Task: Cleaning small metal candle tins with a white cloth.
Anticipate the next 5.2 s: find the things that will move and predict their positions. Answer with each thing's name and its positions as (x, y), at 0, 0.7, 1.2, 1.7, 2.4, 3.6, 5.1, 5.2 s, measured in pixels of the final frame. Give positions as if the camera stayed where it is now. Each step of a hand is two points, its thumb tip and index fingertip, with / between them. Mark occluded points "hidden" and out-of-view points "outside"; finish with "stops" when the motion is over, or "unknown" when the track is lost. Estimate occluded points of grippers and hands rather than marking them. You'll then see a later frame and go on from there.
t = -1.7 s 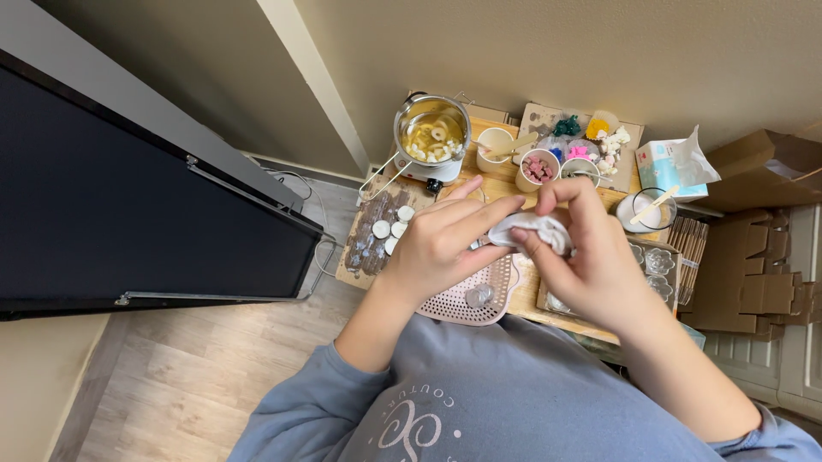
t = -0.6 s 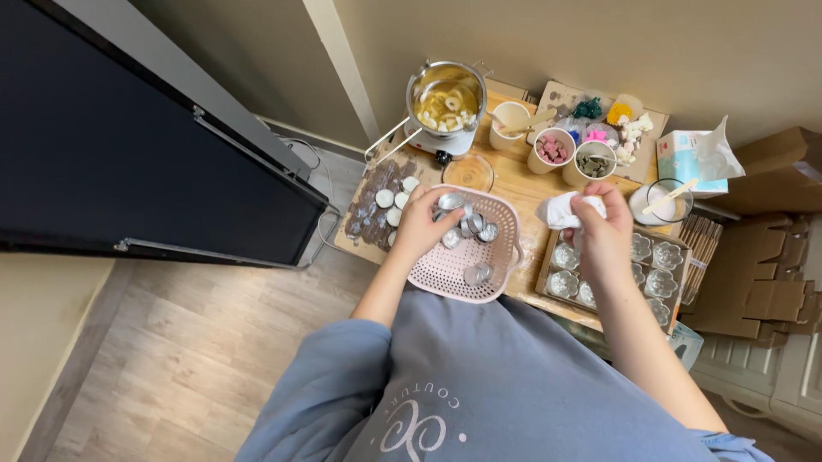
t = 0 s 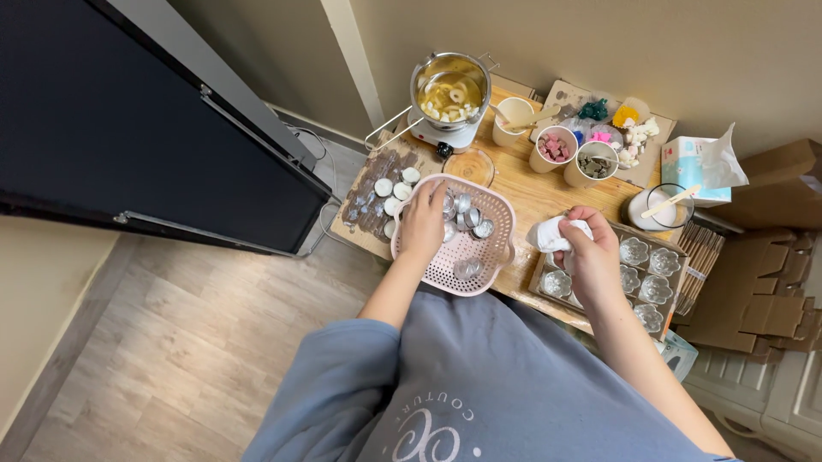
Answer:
white cloth: (556, 234) (551, 236) (559, 220) (493, 210) (479, 200) (489, 217) (517, 235) (520, 231)
small metal candle tin: (462, 269) (452, 256) (472, 211) (464, 204) (458, 201) hidden (452, 184) (444, 180)
left hand: (436, 212)/(442, 184) (458, 263)/(453, 248) (458, 191)/(494, 215) (455, 188)/(489, 190) (460, 181)/(478, 202) (486, 186)/(494, 200) (453, 179)/(473, 174) (436, 169)/(466, 178)
right hand: (565, 222)/(570, 217) (559, 221)/(564, 218) (553, 219)/(560, 208) (492, 242)/(475, 209) (481, 233)/(470, 200) (483, 235)/(485, 249) (534, 217)/(510, 214) (531, 218)/(509, 215)

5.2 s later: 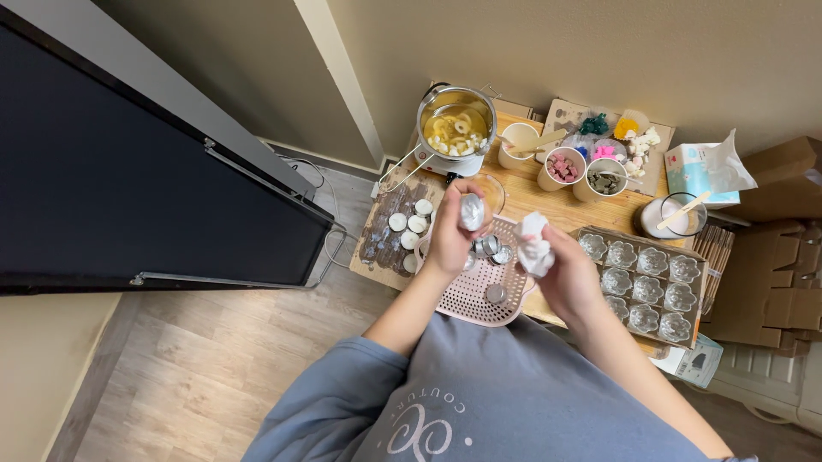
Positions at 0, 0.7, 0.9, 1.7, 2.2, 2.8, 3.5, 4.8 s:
white cloth: (534, 244) (535, 229) (544, 216) (527, 237) (536, 207) (526, 224) stops
small metal candle tin: (471, 212) (474, 223) (488, 230) (484, 222) (490, 222) (510, 223) (506, 209) hidden
left hand: (450, 192)/(479, 198) (433, 183)/(491, 219) (454, 188)/(505, 232) (462, 172)/(498, 227) (462, 182)/(503, 218) (500, 199)/(515, 206) (500, 209)/(496, 197) (513, 210)/(512, 192)
right hand: (544, 230)/(522, 230) (550, 222)/(552, 207) (559, 210)/(562, 199) (518, 239)/(507, 233) (533, 218)/(532, 206) (511, 230)/(509, 223) (530, 216)/(531, 203) (524, 212)/(528, 211)

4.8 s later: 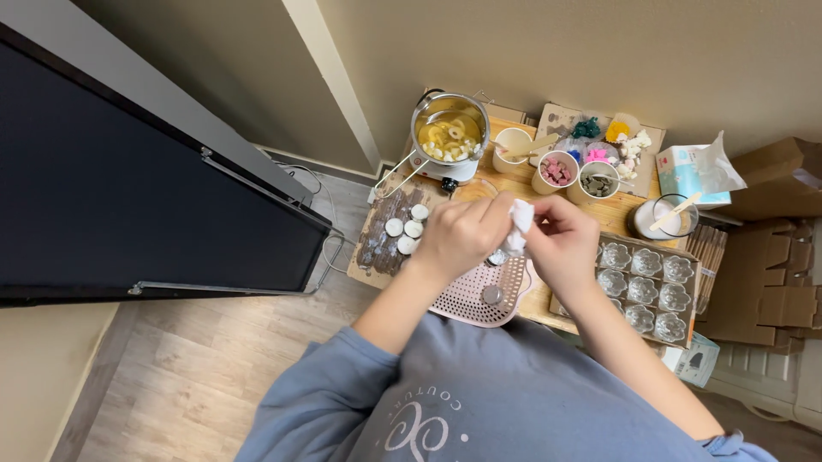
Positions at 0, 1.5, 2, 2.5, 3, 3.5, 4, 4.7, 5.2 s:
white cloth: (518, 226) (498, 234) (506, 231) (505, 228) (503, 232) (502, 232) (506, 234) (509, 228) (509, 227)
left hand: (508, 214)/(506, 196) (482, 214)/(478, 210) (493, 215)/(485, 212) (494, 218)/(488, 214) (493, 220)/(483, 221) (493, 227)/(485, 222) (498, 225)/(492, 205) (498, 221)/(498, 207) (488, 206)/(491, 191)
right hand: (518, 215)/(523, 215) (492, 223)/(487, 225) (500, 219)/(496, 217) (504, 216)/(511, 214) (504, 222)/(511, 221) (503, 227)/(513, 220) (504, 224)/(514, 222) (509, 218)/(519, 218) (513, 220)/(512, 223)

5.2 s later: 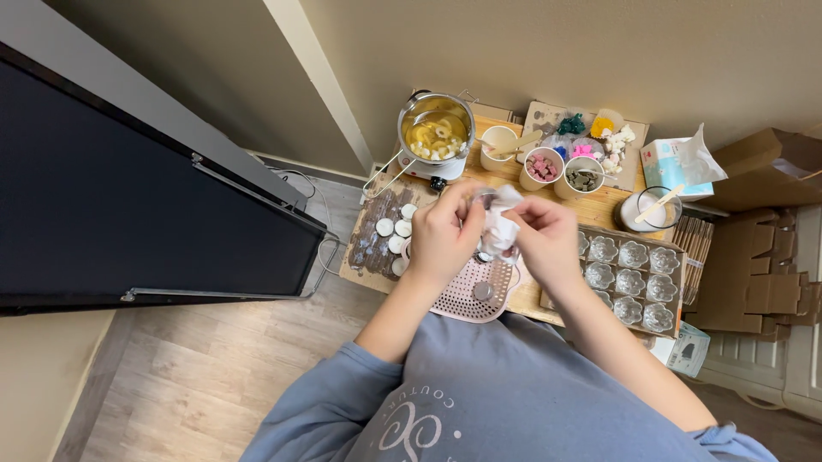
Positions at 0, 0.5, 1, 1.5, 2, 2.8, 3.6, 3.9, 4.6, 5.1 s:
white cloth: (501, 223) (536, 211) (581, 210) (540, 231) (519, 233) (500, 257) (550, 233) (546, 242) (553, 242) (552, 239)
small metal candle tin: (487, 201) (505, 212) (492, 217) (501, 219) (503, 222) (487, 233) (469, 204) (443, 220) stops
small metal candle tin: (483, 291) (483, 291) (483, 291) (483, 291) (483, 291) (483, 291) (483, 291) (483, 291) (483, 291) (472, 276)
left hand: (478, 203)/(481, 187) (507, 231)/(516, 183) (507, 248)/(490, 194) (515, 247)/(512, 193) (509, 245)/(514, 198) (499, 248)/(502, 221) (479, 224)/(475, 190) (453, 232)/(440, 206) (426, 233)/(410, 208) (481, 284)/(471, 267)
right hand: (504, 216)/(503, 219) (537, 208)/(529, 196) (587, 208)/(585, 187) (553, 219)/(565, 195) (539, 249)/(513, 220) (519, 267)/(500, 228) (559, 226)/(545, 215) (556, 233)/(544, 233) (561, 231)/(549, 233) (560, 228)/(547, 233)

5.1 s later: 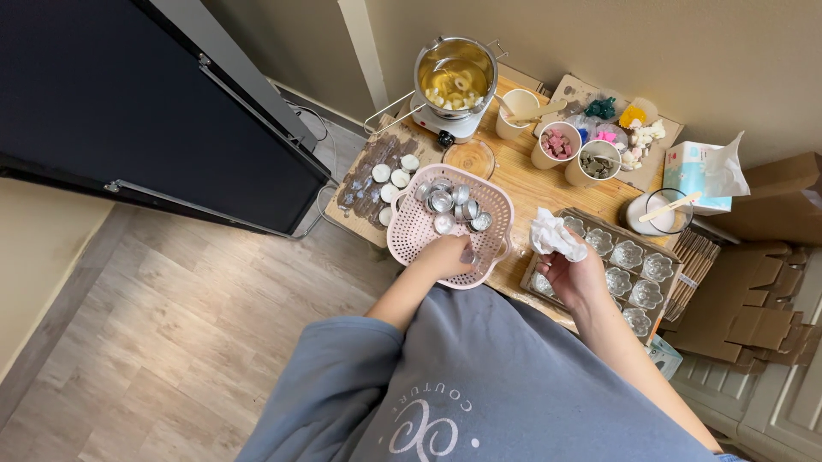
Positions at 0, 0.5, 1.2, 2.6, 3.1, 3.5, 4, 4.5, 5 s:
white cloth: (555, 236) (560, 241) (535, 187) (540, 195) (512, 212) (529, 208) (522, 215) (536, 214) (540, 209)
small metal candle tin: (466, 255) (474, 217) (470, 110) (534, 153) (498, 142) (502, 140) (499, 141) (520, 153) (523, 147)
left hand: (472, 269)/(466, 250) (460, 204)/(486, 217) (492, 202)/(497, 172) (520, 210)/(514, 174) (506, 197)/(511, 201) (521, 216)/(510, 190) (511, 208)/(499, 211) (512, 217)/(518, 207) (526, 233)/(521, 203)
right hand: (565, 226)/(551, 229) (578, 226)/(554, 217) (551, 212)/(555, 195) (539, 201)/(536, 190) (520, 206)/(526, 192) (525, 208)/(536, 194) (522, 216)/(530, 205) (539, 208)/(539, 203) (539, 204)/(542, 195)

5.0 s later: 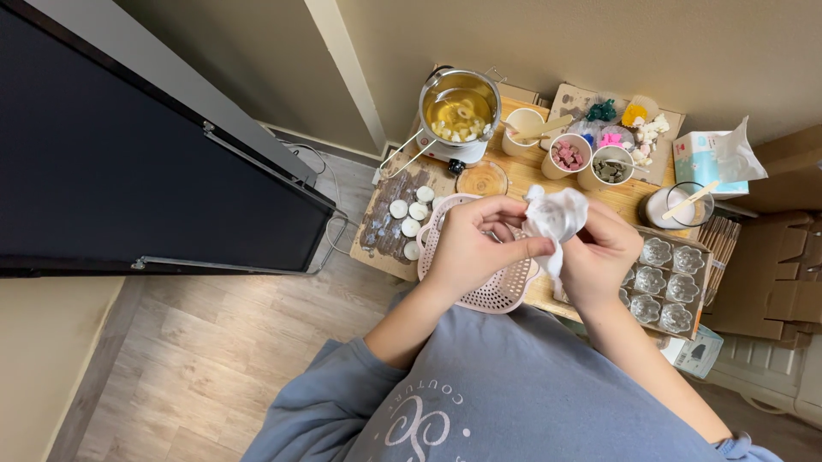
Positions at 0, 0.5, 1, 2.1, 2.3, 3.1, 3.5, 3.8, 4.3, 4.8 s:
white cloth: (555, 223) (543, 222) (530, 209) (567, 204) (598, 217) (508, 212) (499, 193) (491, 211) (526, 259) (553, 247)
small metal candle tin: (556, 221) (549, 223) (547, 205) (510, 210) (511, 212) (497, 211) (487, 208) (482, 206) hidden hidden
left hand: (545, 249)/(536, 219) (527, 213)/(530, 221) (508, 213)/(513, 180) (503, 235)/(515, 184) (499, 234)/(525, 178) (479, 183)/(508, 206) (475, 180)/(498, 205) (464, 181)/(493, 204) (482, 199)/(492, 213) (482, 208)/(502, 211)
right hand: (554, 218)/(555, 209) (548, 226)/(552, 213) (550, 204)/(554, 191) (590, 197)/(586, 196) (621, 194)/(626, 187) (532, 242)/(490, 216) (522, 239)/(500, 197) (500, 251)/(489, 214) (512, 236)/(495, 244) (539, 222)/(512, 234)

